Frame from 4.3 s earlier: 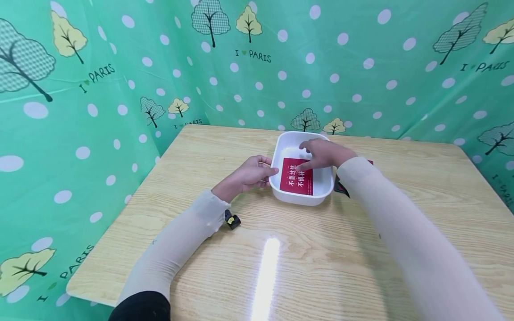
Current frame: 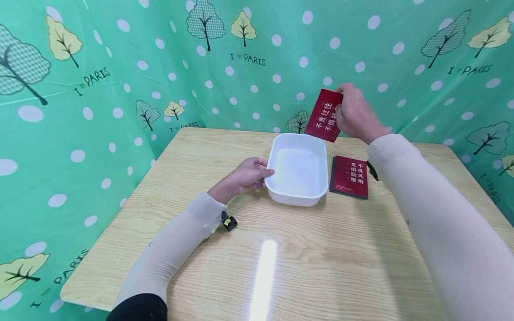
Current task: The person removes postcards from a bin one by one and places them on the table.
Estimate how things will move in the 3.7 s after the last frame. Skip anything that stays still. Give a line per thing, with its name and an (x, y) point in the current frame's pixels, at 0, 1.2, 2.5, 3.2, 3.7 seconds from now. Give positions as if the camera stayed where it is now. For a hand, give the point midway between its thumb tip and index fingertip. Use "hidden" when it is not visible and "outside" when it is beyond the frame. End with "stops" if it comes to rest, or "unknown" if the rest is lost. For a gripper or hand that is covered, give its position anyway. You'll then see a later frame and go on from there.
red postcard with white Chinese text: (326, 116) (360, 144) (352, 173) (351, 176) (350, 177)
right hand: (339, 94) (371, 121) (349, 156) (347, 164) (348, 164)

